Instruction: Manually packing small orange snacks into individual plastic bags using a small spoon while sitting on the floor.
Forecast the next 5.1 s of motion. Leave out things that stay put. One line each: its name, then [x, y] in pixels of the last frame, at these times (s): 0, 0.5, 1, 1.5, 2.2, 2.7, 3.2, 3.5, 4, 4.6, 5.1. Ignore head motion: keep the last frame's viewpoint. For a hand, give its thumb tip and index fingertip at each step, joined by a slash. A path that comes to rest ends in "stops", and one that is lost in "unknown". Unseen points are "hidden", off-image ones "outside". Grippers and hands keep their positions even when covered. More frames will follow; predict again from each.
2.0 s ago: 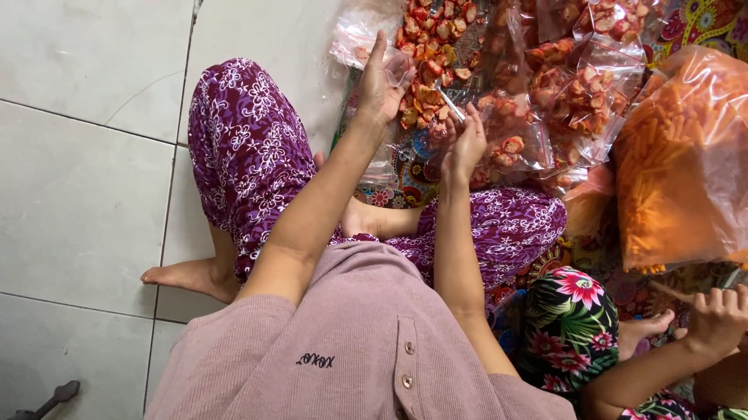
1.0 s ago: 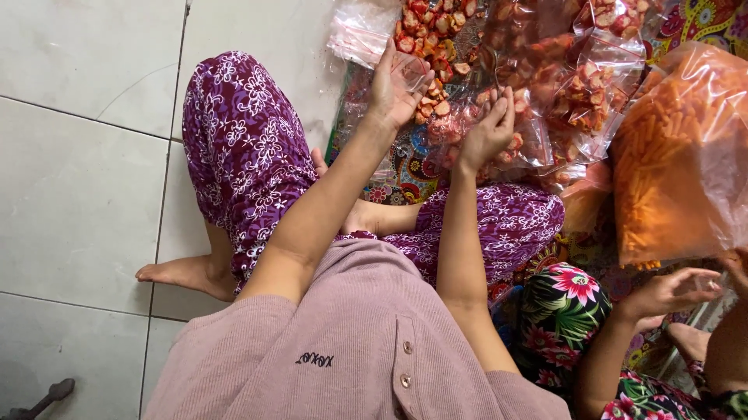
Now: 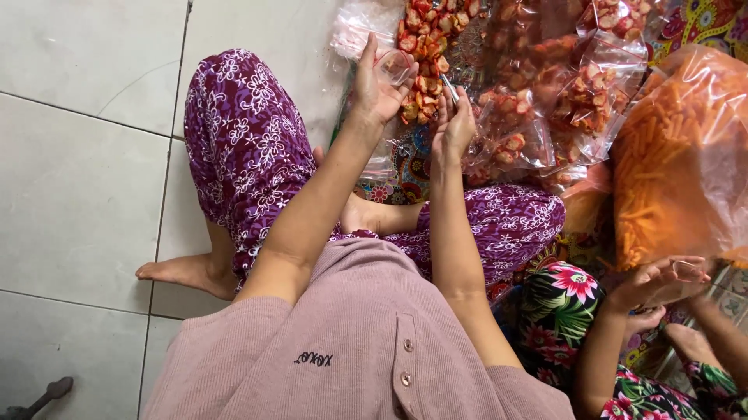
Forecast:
small metal spoon: [448, 85] [476, 95] [463, 94] [469, 107] [452, 98] [484, 102] [463, 123] [434, 136] [438, 119] stops
small clear zip bag: [395, 70] [410, 74] [423, 71] [413, 69] [402, 62] [425, 73] [416, 67] [419, 70] [458, 92] [440, 107] [441, 121]
left hand: [372, 35]/[400, 52] [392, 39]/[416, 58] [408, 41]/[428, 54] [398, 35]/[415, 49] [388, 26]/[407, 41] [411, 42]/[429, 53] [407, 45]/[421, 50] [421, 73]/[425, 64] [435, 70]/[396, 32] [446, 125]/[444, 104] [444, 101]/[443, 103]
right hand: [463, 97]/[460, 89] [503, 119]/[499, 106] [490, 126]/[492, 106] [482, 124]/[487, 113] [476, 117]/[470, 107] [515, 125]/[514, 110] [469, 138]/[464, 124] [431, 160]/[437, 143] [479, 91]/[473, 93] [463, 97]/[471, 85] [461, 113]/[460, 117]

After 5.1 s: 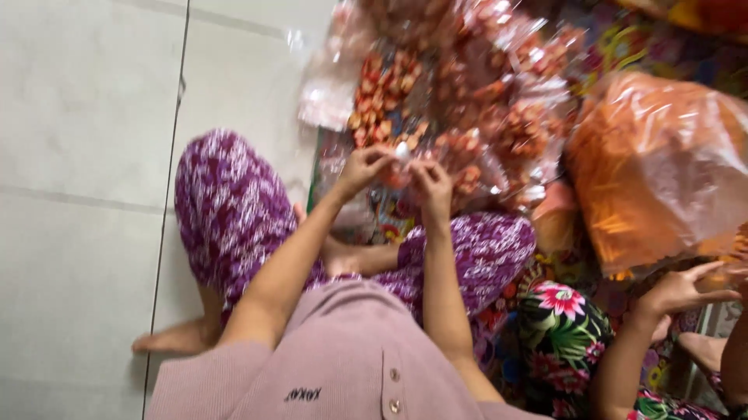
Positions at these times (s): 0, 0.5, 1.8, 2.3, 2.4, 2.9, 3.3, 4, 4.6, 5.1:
small clear zip bag: [397, 171] [387, 176] [386, 183] [392, 186] [393, 186] [392, 195] [381, 185] [476, 157] hidden hidden
left hand: [397, 155]/[397, 157] [396, 152]/[394, 152] [397, 164]/[395, 165] [404, 165]/[404, 169] [402, 165]/[402, 171] [404, 171]/[402, 176] [377, 151]/[381, 162] [352, 140]/[358, 146] [342, 134]/[346, 126] [345, 137]/[351, 130]
right hand: [411, 163]/[412, 166] [404, 167]/[403, 167] [402, 175]/[401, 178] [404, 174]/[400, 180] [400, 176]/[396, 182] [401, 189]/[394, 196] [382, 193]/[379, 205] [489, 164]/[491, 157] [548, 65]/[560, 45] [348, 212]/[349, 209]

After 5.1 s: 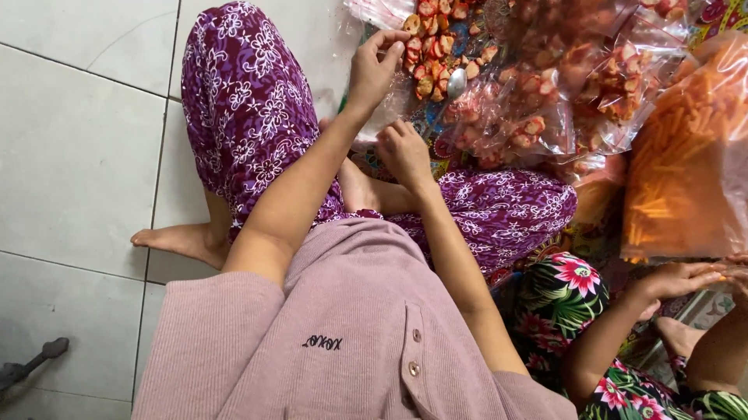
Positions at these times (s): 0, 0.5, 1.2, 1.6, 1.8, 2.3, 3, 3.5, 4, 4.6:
small clear zip bag: hidden [375, 136] [455, 126] [433, 119] [417, 78] [427, 84] [442, 92] [459, 109] [444, 107] [450, 113]
left hand: [399, 45]/[408, 37] [406, 58]/[413, 52] [442, 123]/[420, 131] [429, 106]/[430, 113] [409, 58]/[408, 74] unknown
right hand: [379, 140]/[382, 137] [379, 151]/[389, 148] [484, 118]/[472, 119] [433, 126]/[433, 116] [396, 181]/[394, 180] [384, 200]/[389, 197] [450, 134]/[449, 128] [449, 118]/[456, 118] [435, 125]/[449, 103] [446, 128]/[462, 101]

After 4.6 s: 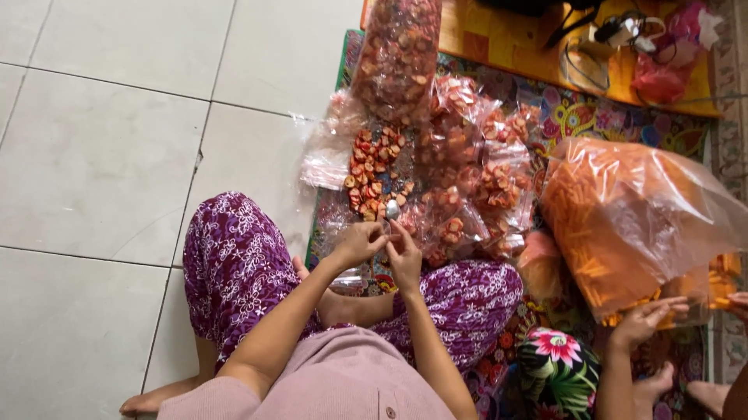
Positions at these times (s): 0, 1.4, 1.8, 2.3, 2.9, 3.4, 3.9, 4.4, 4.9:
small metal spoon: [390, 222] [390, 222] [390, 222] [390, 222] [408, 212] [394, 208] [389, 200] [398, 201] [410, 183]
small clear zip bag: [387, 230] [376, 210] [372, 228] [348, 206] [329, 195] [322, 190] stops
left hand: [386, 237]/[380, 242] [386, 206]/[398, 206] [355, 201]/[371, 197] [351, 196]/[338, 187] [330, 181]/[336, 176] [316, 171]/[323, 164] stops
right hand: [386, 241]/[390, 219] [380, 239]/[373, 233] [367, 247]/[368, 234] [376, 235]/[374, 231] [408, 230]/[405, 235] [408, 230]/[404, 236] [395, 215]/[393, 214] [400, 212]/[394, 206] [424, 190]/[425, 181]

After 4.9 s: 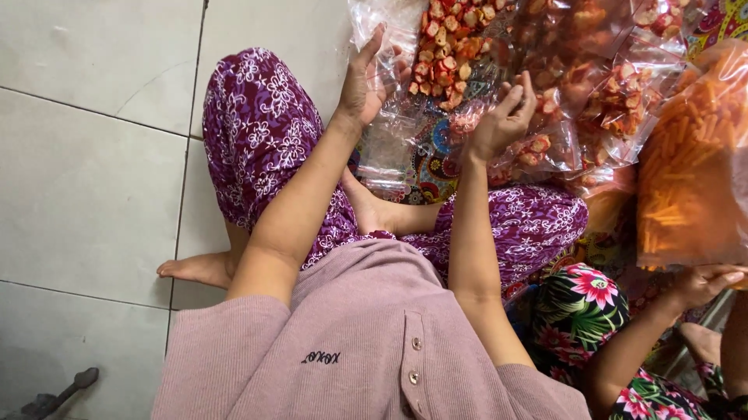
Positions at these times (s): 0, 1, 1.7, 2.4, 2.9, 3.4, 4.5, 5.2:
small metal spoon: [499, 75] [515, 83] [505, 106] [475, 108] [471, 98] [516, 121] [443, 123] [461, 123]
small clear zip bag: [385, 68] [428, 78] [454, 86] [415, 69] [412, 75] [444, 79] [399, 57] [403, 68]
left hand: [379, 39]/[384, 26] [410, 40]/[429, 52] [428, 54]/[456, 72] [393, 31]/[402, 37] [390, 35]/[409, 46] [420, 40]/[441, 62] [380, 19]/[397, 37] [370, 35]/[409, 51]
right hand: [519, 91]/[525, 76] [548, 96]/[552, 83] [520, 123]/[521, 107] [496, 118]/[499, 105] [496, 111]/[495, 99] [547, 129]/[551, 113] [466, 124]/[465, 111] [497, 114]/[496, 104]

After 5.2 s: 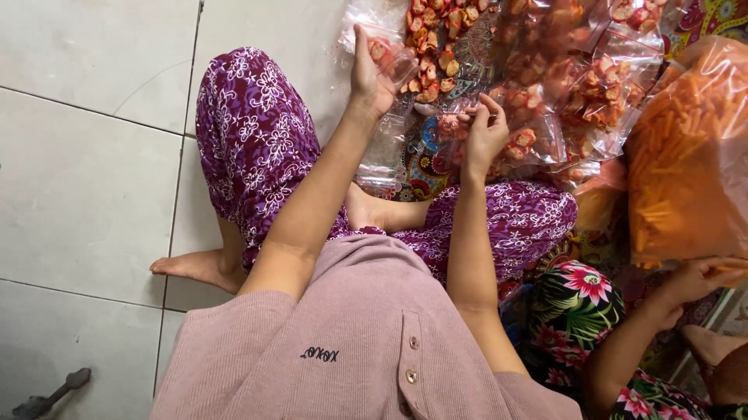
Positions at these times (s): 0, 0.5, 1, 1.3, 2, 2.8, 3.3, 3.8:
small metal spoon: [448, 113] [451, 94] [448, 91] [455, 91] [486, 107] [439, 107] [439, 113] [425, 136]
small clear zip bag: [389, 58] [395, 69] [401, 80] [403, 83] [417, 73] [424, 72] [423, 71] [406, 73]
left hand: [356, 26]/[394, 43] [364, 41]/[406, 54] [378, 44]/[408, 60] [387, 45]/[406, 59] [405, 38]/[384, 52] [423, 55]/[424, 51] [431, 64]/[426, 44] [394, 46]/[412, 50]
right hand: [483, 104]/[482, 94] [477, 105]/[474, 92] [469, 104]/[467, 92] [479, 108]/[475, 95] [525, 119]/[520, 102] [454, 142]/[447, 124] [456, 146]/[452, 129] [424, 165]/[424, 146]

